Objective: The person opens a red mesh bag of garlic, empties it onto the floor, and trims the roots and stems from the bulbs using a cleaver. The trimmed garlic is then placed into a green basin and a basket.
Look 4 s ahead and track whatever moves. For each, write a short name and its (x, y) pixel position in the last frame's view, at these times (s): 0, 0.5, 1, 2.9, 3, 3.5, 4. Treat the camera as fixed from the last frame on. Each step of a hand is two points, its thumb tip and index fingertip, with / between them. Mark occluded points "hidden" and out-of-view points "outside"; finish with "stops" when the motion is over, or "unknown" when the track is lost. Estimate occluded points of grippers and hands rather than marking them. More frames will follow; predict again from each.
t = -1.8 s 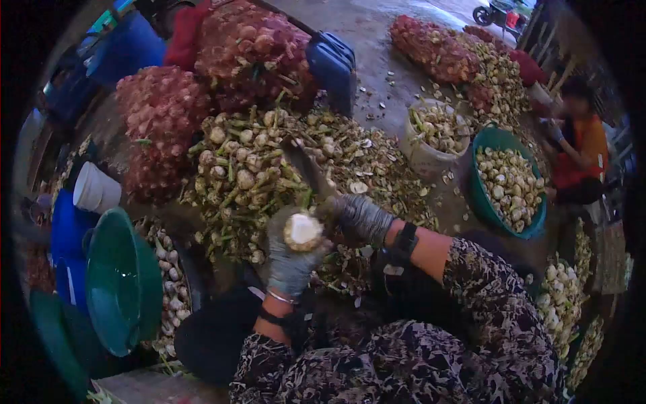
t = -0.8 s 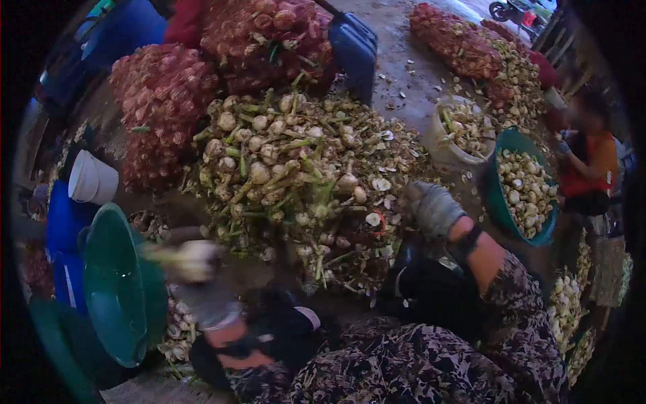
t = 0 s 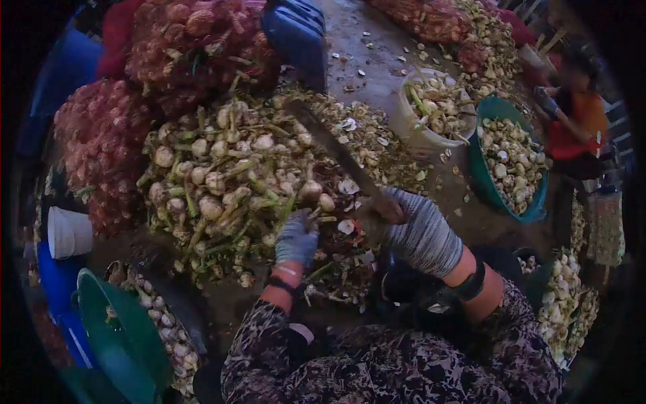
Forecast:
cleaver with wooden handle: (338, 154) (335, 176) (279, 302) (327, 178) (328, 182) (311, 238) (324, 229)
garlic bulb with stem: hidden (317, 190) (291, 277) (131, 340) (131, 340) hidden hidden
left hand: (312, 221)/(303, 210) (334, 205)/(320, 198) (285, 275)/(300, 258) (295, 236)/(291, 222) (317, 226)/(315, 211) (321, 235)/(323, 222) (315, 288)/(308, 270)
right hand: (365, 223)/(365, 206) (370, 218)/(371, 208) (338, 291)/(334, 282) (355, 249)/(354, 236) (359, 244)/(358, 234) (358, 249)/(358, 238) (348, 258)/(354, 243)

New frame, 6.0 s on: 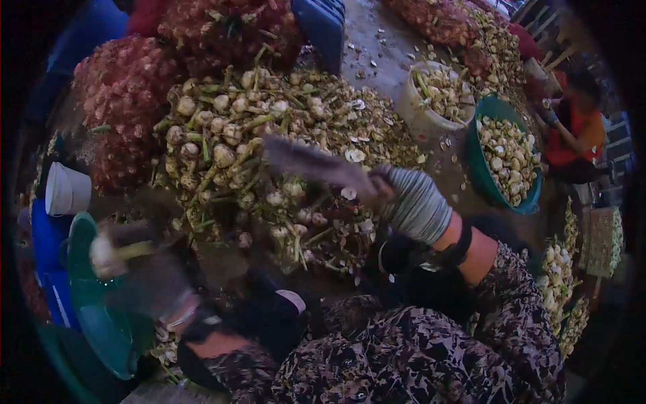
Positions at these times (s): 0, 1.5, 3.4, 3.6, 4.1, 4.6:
cleaver with wooden handle: (315, 167) (333, 170) (336, 120) (334, 131) (326, 136) (291, 251)
garlic bulb with stem: (106, 254) (99, 295) stops
garlic bulb with stem: hidden (313, 222) (95, 296) hidden hidden hidden
garlic bulb with stem: hidden hidden hidden hidden (314, 204) (295, 224)
left hand: (125, 254)/(125, 227) (316, 227)/(312, 213) (246, 216)/(234, 199) (316, 205)/(307, 199) (321, 206)/(315, 196) (300, 235)/(312, 228)
right hand: (372, 195)/(374, 190) (355, 193)/(363, 185) (366, 164)/(372, 156) (367, 172)/(371, 162) (362, 173)/(362, 162) (344, 243)/(343, 231)

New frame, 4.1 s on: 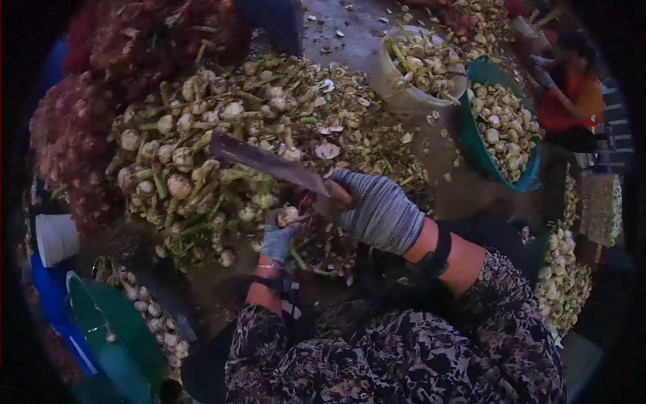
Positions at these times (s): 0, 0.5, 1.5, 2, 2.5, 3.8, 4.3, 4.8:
cleaver with wooden handle: (275, 165) (263, 301) (282, 253) (253, 301) (281, 218) (276, 241) (302, 226) (268, 213)
garlic bulb with stem: (289, 216) (271, 242) (291, 260) (271, 253) (160, 330) hidden hidden hidden
garlic bulb with stem: hidden hidden hidden hidden hidden (275, 223) (285, 311) (104, 344)
left hand: (297, 218)/(289, 207) (279, 254)/(291, 242) (288, 259)/(273, 241) (287, 269)/(293, 256) (165, 317)/(169, 308) (296, 226)/(306, 219) (263, 308)/(262, 278) (231, 260)/(226, 251)
right hand: (327, 207)/(327, 188) (319, 286)/(316, 272) (296, 289)/(296, 264) (320, 297)/(303, 282) (331, 238)/(325, 228) (329, 235)/(327, 223) (340, 235)/(345, 225) (320, 234)/(328, 224)

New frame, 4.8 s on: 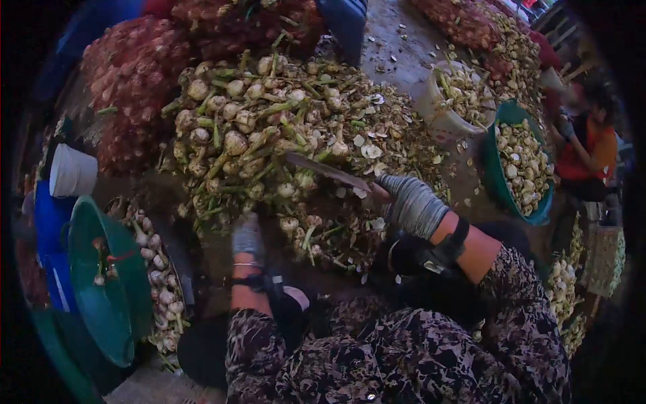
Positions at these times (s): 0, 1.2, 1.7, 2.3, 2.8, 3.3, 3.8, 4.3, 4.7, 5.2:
cleaver with wooden handle: (328, 172) (310, 254) (340, 182) (360, 173) (316, 202) (340, 197) (341, 163) (467, 69) (490, 57) (614, 124)
garlic bulb with stem: hidden (316, 223) (330, 230) (330, 234) (339, 241) (225, 275) (115, 308) hidden hidden hidden
left hand: (264, 224)/(259, 216) (310, 228)/(322, 219) (343, 241)/(329, 212) (349, 252)/(336, 218) (322, 218)/(346, 211) (201, 256)/(208, 235) (242, 212)/(245, 207) (276, 229)/(271, 215) (311, 233)/(307, 218) (273, 236)/(281, 229)
right hand: (370, 198)/(376, 193) (366, 246)/(366, 233) (388, 202)/(385, 192) (393, 197)/(394, 185) (348, 245)/(346, 211) (371, 212)/(379, 206) (374, 196)/(376, 189) (453, 130)/(451, 136) (478, 103)/(466, 115) (589, 174)/(562, 162)

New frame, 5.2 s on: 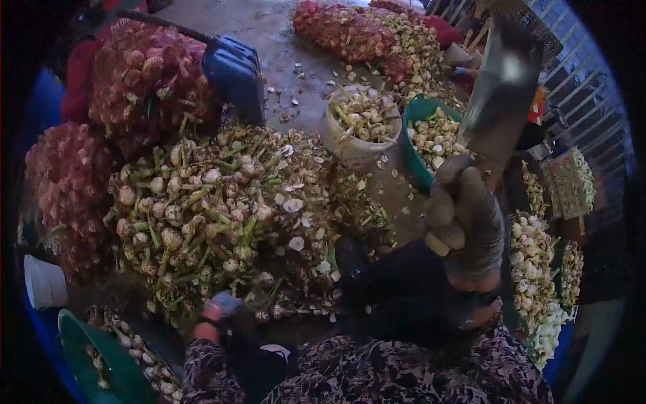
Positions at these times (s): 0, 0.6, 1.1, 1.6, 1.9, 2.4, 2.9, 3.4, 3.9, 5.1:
cleaver with wooden handle: (502, 96) (489, 121) (477, 118) (452, 120) (436, 125) (308, 170) (258, 289) (268, 323) (306, 233) (298, 220)
garlic bulb with stem: hidden (343, 179) (346, 136) (345, 164) (347, 205) (320, 264) (274, 262) (278, 278) (285, 284) (219, 297)
left hand: (236, 309)/(240, 301) (338, 164)/(348, 169) (350, 135)/(334, 128) (342, 184)/(337, 173) (336, 210)/(328, 189) (334, 278)/(321, 232) (289, 275)/(286, 257) (267, 282)/(274, 268) (309, 294)/(287, 263) (232, 292)/(233, 287)
right hand: (478, 172)/(441, 174) (474, 166)/(455, 167) (469, 153)/(455, 156) (440, 157)/(425, 160) (417, 182)/(398, 175) (332, 280)/(316, 237) (327, 275)/(313, 263) (336, 290)/(321, 285) (327, 249)/(320, 230) (340, 243)/(341, 226)

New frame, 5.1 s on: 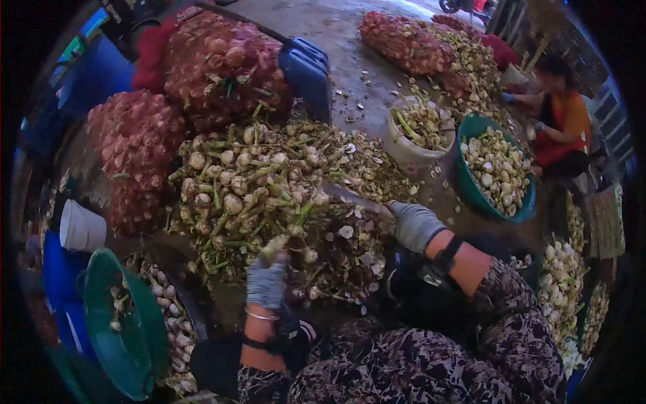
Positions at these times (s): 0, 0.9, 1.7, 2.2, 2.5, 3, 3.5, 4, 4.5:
cleaver with wooden handle: (353, 199) (487, 107) (481, 111) (459, 123) (443, 116) (449, 120) (437, 128) (327, 237) (364, 207)
small garlic bulb: hidden hidden (228, 228) (275, 230) (93, 306) (128, 348) stops
garlic bulb with stem: hidden hidden hidden hidden hidden hidden (296, 218) (323, 233) (334, 257)
left hand: (283, 247)/(285, 245) (334, 202)/(337, 202) (260, 168)/(269, 164) (227, 214)/(238, 208) (116, 254)/(123, 239) (305, 226)/(289, 228) (312, 230)/(298, 216) (321, 237)/(329, 236) (341, 267)/(339, 244)
right hand: (385, 224)/(389, 211) (482, 145)/(461, 147) (484, 147)/(469, 144) (464, 166)/(447, 160) (444, 168)/(426, 165) (446, 154)/(433, 156) (428, 171)/(417, 178) (377, 242)/(371, 234) (387, 228)/(388, 218)

